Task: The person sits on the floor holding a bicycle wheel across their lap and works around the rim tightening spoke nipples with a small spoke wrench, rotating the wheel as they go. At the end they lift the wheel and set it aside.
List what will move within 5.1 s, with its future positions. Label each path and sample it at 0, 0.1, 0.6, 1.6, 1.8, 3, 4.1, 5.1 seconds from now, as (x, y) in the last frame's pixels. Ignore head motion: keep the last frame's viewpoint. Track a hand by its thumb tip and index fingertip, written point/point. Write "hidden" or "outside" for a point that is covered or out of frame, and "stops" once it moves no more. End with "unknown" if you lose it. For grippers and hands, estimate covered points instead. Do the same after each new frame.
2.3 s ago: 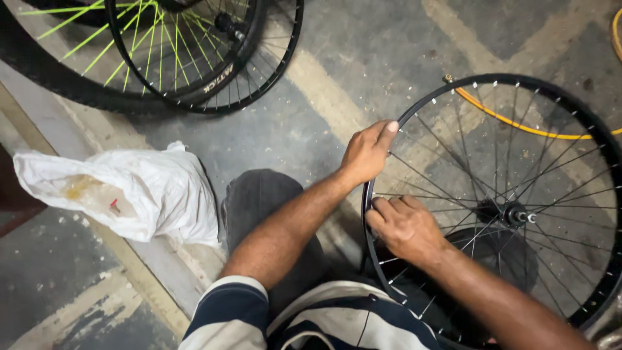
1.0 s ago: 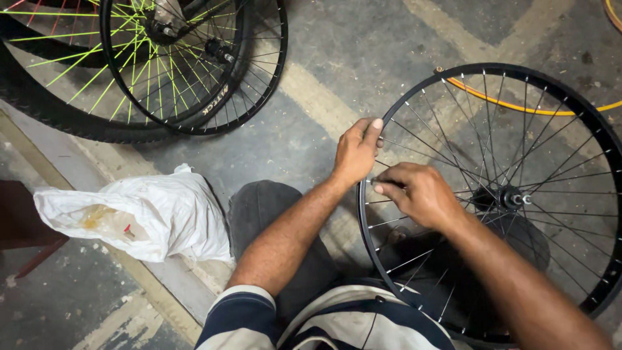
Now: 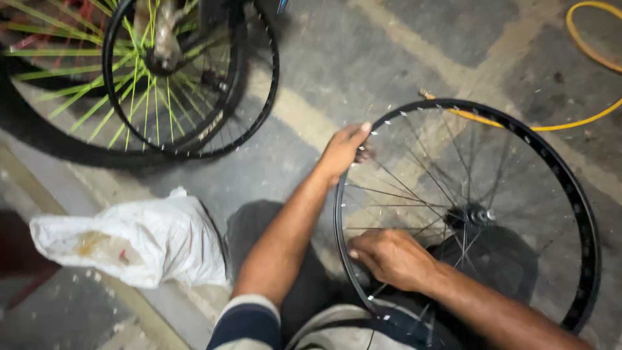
black spoked bicycle wheel without tire: (466, 220) (469, 209) (475, 203) (473, 204) (476, 195) (378, 191) (390, 202) (394, 204)
small round metal spoke wrench: (368, 201) (369, 202) (374, 206) (355, 207) (351, 207) hidden hidden hidden
left hand: (365, 130)/(370, 135) (364, 134)/(366, 131) (358, 133)/(365, 128) (361, 139)/(361, 130) (364, 138)/(358, 109) (414, 142)/(400, 107) (371, 205)/(383, 196) (385, 199)/(397, 201)
right hand: (359, 252)/(357, 244) (364, 265)/(363, 257) (372, 221)/(374, 207) (356, 218)/(361, 206) (344, 217)/(353, 204) (377, 196)/(379, 183) (389, 207)/(396, 192) (398, 222)/(397, 193)

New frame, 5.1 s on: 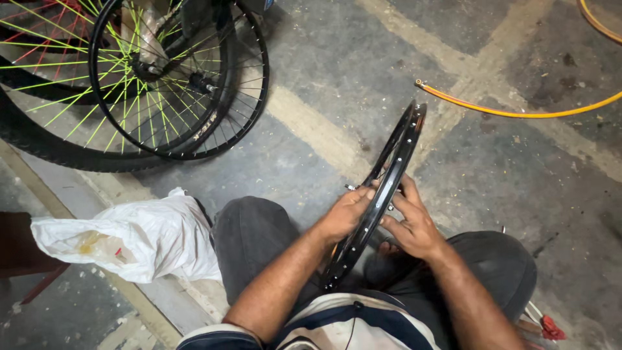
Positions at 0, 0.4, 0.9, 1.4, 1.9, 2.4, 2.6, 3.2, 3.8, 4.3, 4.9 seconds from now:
black spoked bicycle wheel without tire: (379, 199) (380, 199) (379, 199) (375, 197) (371, 189) (367, 194) stops
left hand: (372, 194)/(386, 196) (364, 201)/(378, 192) (366, 195)/(382, 192) (356, 182)/(370, 180) (379, 220)/(373, 164) (363, 243)/(346, 183) (361, 244)/(337, 184) (360, 242)/(337, 183) (366, 243)/(337, 184) (361, 242)/(337, 185) (367, 242)/(337, 184)
right hand: (380, 218)/(379, 189) (361, 205)/(379, 191) (370, 213)/(371, 186) (361, 206)/(377, 190) (377, 195)/(376, 186) (374, 197)/(364, 187) (371, 205)/(360, 186) (369, 203)/(367, 190) (362, 200)/(365, 189) stops

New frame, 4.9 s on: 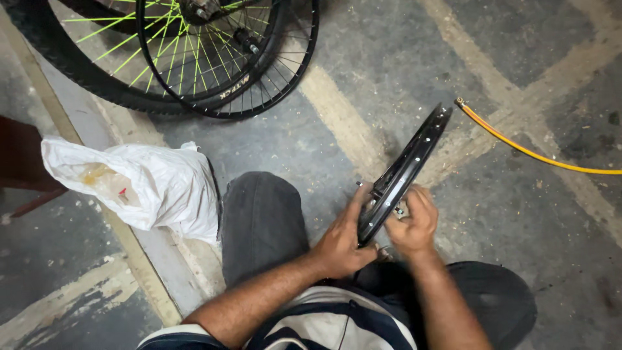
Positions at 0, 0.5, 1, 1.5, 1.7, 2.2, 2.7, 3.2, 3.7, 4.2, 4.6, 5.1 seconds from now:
black spoked bicycle wheel without tire: (387, 196) (384, 195) (383, 196) (384, 196) (385, 196) (382, 196) (384, 196) (380, 194) (383, 198) (384, 198) (373, 193) (377, 184)
small round metal spoke wrench: hidden hidden hidden hidden hidden hidden hidden (396, 195) (390, 196) (383, 196) (378, 197) hidden
left hand: (377, 248)/(362, 183) (372, 244)/(358, 181) (373, 244)/(359, 180) (375, 245)/(360, 181) (376, 247)/(360, 182) (376, 246)/(360, 182) (375, 244)/(358, 181) (379, 226)/(380, 178) (377, 241)/(366, 179) (355, 192)/(376, 180) (378, 218)/(367, 157) (367, 211)/(355, 156)
right hand: (380, 206)/(390, 194) (386, 212)/(381, 188) (386, 208)/(382, 193) (380, 205)/(383, 193) (390, 210)/(381, 189) (385, 208)/(387, 197) (374, 203)/(391, 197) (397, 206)/(396, 196) (376, 208)/(379, 189) (369, 207)/(382, 199) (384, 202)/(384, 190) (373, 174)/(370, 163)

